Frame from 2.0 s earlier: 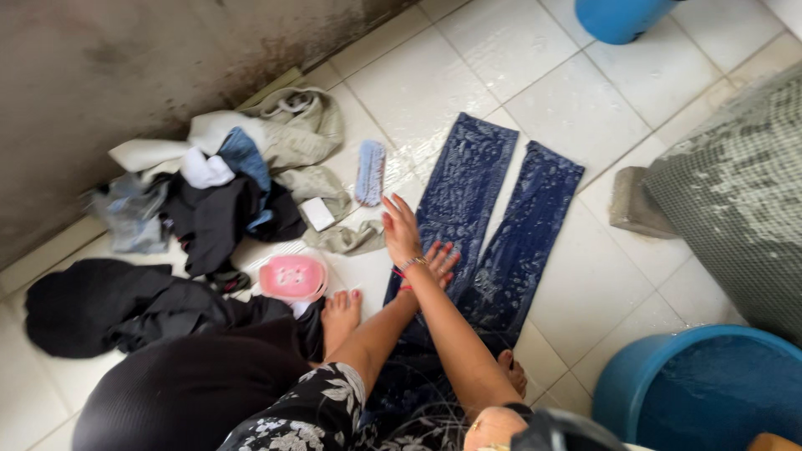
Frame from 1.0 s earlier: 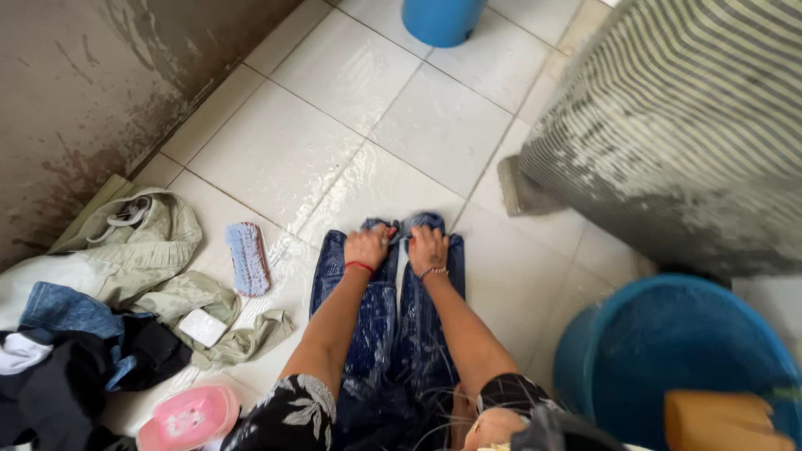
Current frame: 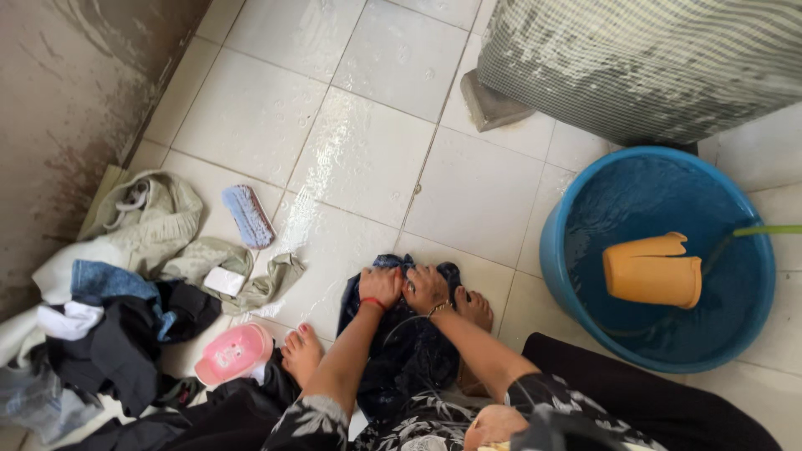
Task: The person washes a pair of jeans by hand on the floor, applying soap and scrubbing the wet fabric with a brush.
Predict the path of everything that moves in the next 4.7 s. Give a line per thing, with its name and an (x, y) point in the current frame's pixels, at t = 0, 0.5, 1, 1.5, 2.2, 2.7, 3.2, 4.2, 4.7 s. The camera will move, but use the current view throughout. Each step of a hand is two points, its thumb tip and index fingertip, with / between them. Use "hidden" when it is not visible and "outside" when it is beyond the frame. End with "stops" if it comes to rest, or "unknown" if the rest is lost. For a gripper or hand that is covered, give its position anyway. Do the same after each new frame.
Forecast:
blue denim jeans: (403, 341) (395, 349) (401, 332) (399, 324) (392, 290) (394, 271) (392, 201) (403, 211) (399, 216)
left hand: (398, 275)/(393, 281) (407, 314)/(391, 280) (412, 314)/(399, 286) (408, 275)/(397, 254) (410, 300)/(393, 269) (413, 272)/(398, 242) (410, 213)/(396, 178) (399, 307)/(396, 276) (403, 319)/(410, 285)
right hand: (404, 286)/(408, 277) (406, 331)/(409, 284) (410, 320)/(403, 279) (412, 301)/(411, 262) (420, 268)/(420, 248) (420, 254)/(425, 243) (413, 221)/(415, 194) (418, 274)/(422, 252) (434, 279)/(425, 261)

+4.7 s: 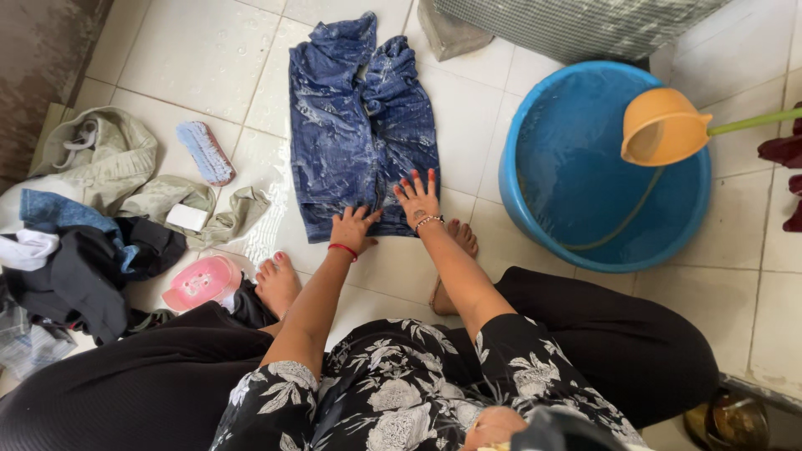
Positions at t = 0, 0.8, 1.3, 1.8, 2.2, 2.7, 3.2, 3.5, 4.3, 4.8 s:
red scrub brush with pale blue bristles: (205, 153) (205, 153) (205, 156) (275, 143) (401, 175) (404, 162) (413, 165) (419, 171) (392, 170) (399, 188)
left hand: (374, 242)/(380, 209) (267, 175)/(256, 162) (243, 173)/(194, 164) (294, 166)/(259, 157) (384, 193)/(375, 172) (384, 185)/(380, 172) (384, 160)/(399, 161) (399, 167)/(406, 161) (391, 170)/(391, 164) (394, 239)/(389, 220)
right hand: (404, 203)/(394, 187) (411, 205)/(410, 186) (408, 197)/(408, 176) (420, 200)/(418, 185) (446, 165)/(438, 145) (499, 120)/(517, 99) (503, 124)/(494, 126) (432, 149)/(422, 145) (400, 170)/(389, 163) (414, 185)/(404, 166)

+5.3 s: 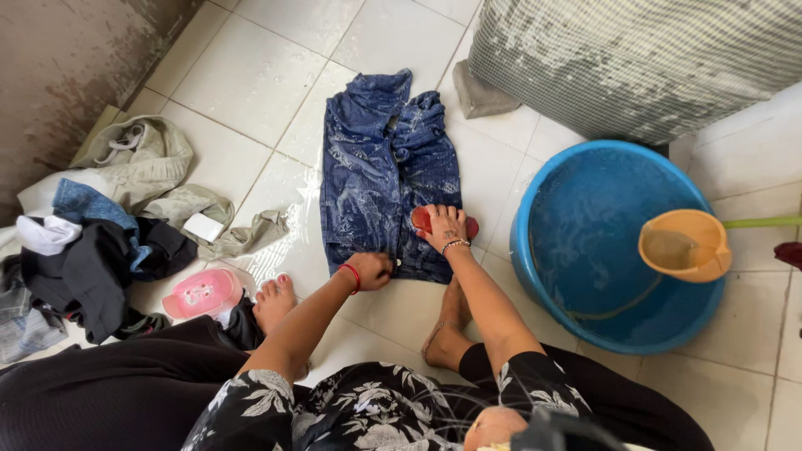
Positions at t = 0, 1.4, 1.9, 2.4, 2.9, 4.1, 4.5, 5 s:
blue denim jeans: (391, 175) (368, 145) stops
red scrub brush with pale blue bristles: (442, 224) (409, 201) (398, 208) (400, 201) (403, 182) (405, 204) (429, 176) (433, 174)
left hand: (387, 266)/(388, 261) (340, 70)/(317, 37) (343, 165)/(329, 145) (380, 234)/(374, 213) (382, 242)/(367, 202) (387, 244)/(372, 202) (388, 243)/(381, 209) (389, 250)/(402, 236)
right hand: (418, 233)/(429, 207) (392, 50)/(384, 24) (392, 225)/(390, 187) (391, 206)/(390, 183) (391, 196)/(390, 171) (397, 216)/(397, 191) (419, 192)/(423, 165) (420, 190)/(426, 165)

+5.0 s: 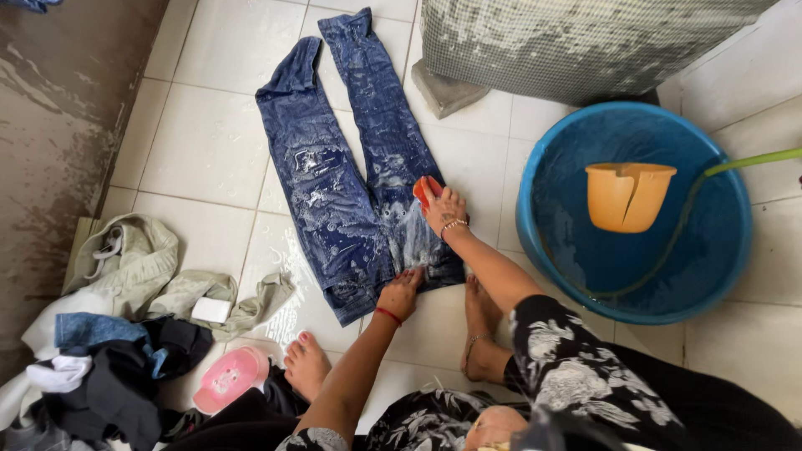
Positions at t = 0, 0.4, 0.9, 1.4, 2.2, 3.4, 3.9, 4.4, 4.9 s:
red scrub brush with pale blue bristles: (432, 197) (437, 208) (443, 215) (433, 202) (407, 165) (423, 200) stops
left hand: (412, 287)/(420, 268) (416, 287)/(425, 266) (418, 276)/(427, 258) (423, 290)/(431, 275) (425, 298)/(436, 279) (418, 310)/(427, 288) (423, 306)/(434, 285) (426, 306)/(436, 284) (428, 274)/(430, 263)
right hand: (425, 216)/(423, 189) (430, 225)/(428, 195) (431, 229)/(432, 201) (426, 215)/(422, 185) (394, 178)/(395, 146) unknown

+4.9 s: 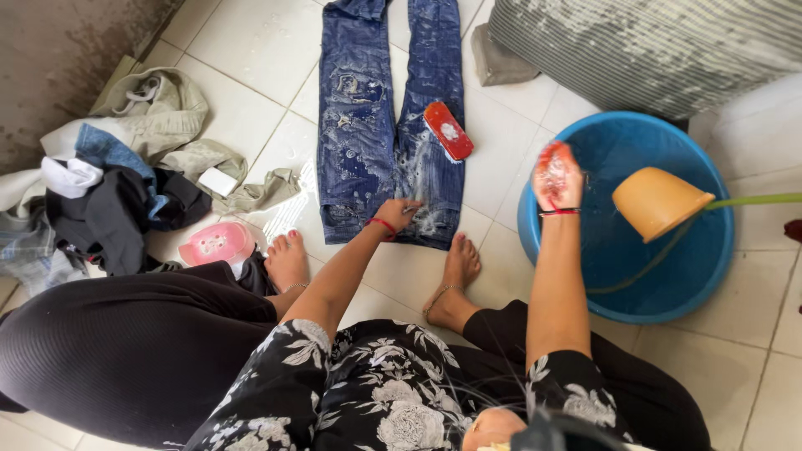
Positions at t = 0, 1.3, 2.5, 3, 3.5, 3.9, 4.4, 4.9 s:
blue denim jeans: (391, 132) (391, 132) (391, 132) (391, 132) (391, 132) (391, 132) (376, 92) (370, 66)
red scrub brush with pale blue bristles: (447, 132) (370, 131) (353, 215) (368, 218) (390, 220) (356, 189) (394, 146) (380, 160)
left hand: (417, 210)/(423, 201) (374, 232)/(392, 221) (381, 278)/(386, 239) (404, 285)/(393, 243) (402, 287)/(394, 239) (383, 246)/(376, 227) (365, 145)/(350, 116) (381, 225)/(390, 207)
right hand: (558, 147)/(550, 144) (370, 158)/(362, 133) (351, 227)/(329, 214) (362, 239)/(340, 222) (382, 239)/(362, 224) (358, 203)/(348, 173) (386, 158)/(401, 132) (377, 178)/(381, 148)

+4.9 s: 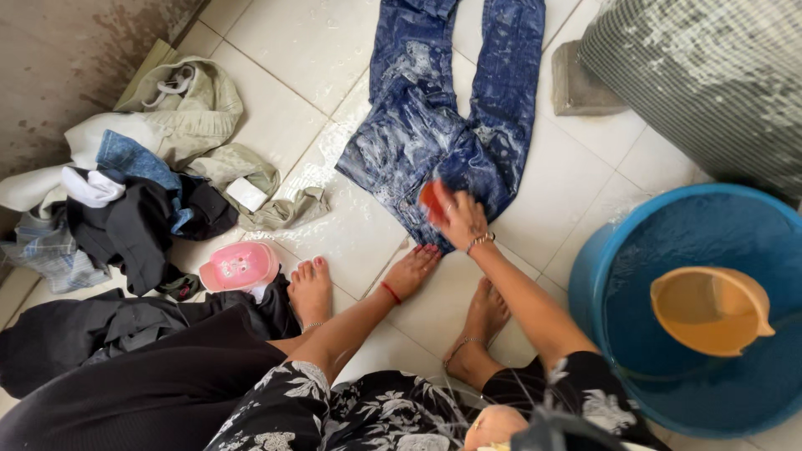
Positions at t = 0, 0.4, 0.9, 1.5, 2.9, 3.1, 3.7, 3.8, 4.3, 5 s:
blue denim jeans: (449, 138) (449, 138) (449, 138) (457, 140) (445, 155) stops
red scrub brush with pale blue bristles: (437, 204) (391, 180) (400, 166) (447, 186) (478, 239) (490, 156) (521, 128) (524, 112) (456, 141) (405, 120)
left hand: (426, 266)/(438, 248) (426, 272)/(435, 261) (430, 266)/(441, 254) (421, 227)/(430, 200) (445, 285)/(466, 271) (446, 290)/(468, 274) (452, 292)/(473, 277) (451, 292)/(473, 277) (452, 296)/(472, 283) (439, 305)/(463, 282)
right hand: (431, 221)/(440, 188) (384, 197)/(387, 166) (397, 183)/(396, 150) (439, 192)/(456, 166) (452, 239)/(451, 209) (467, 161)/(479, 129) (490, 139)/(508, 104) (490, 118)/(512, 85) (429, 157)/(440, 124) (374, 133)/(386, 95)

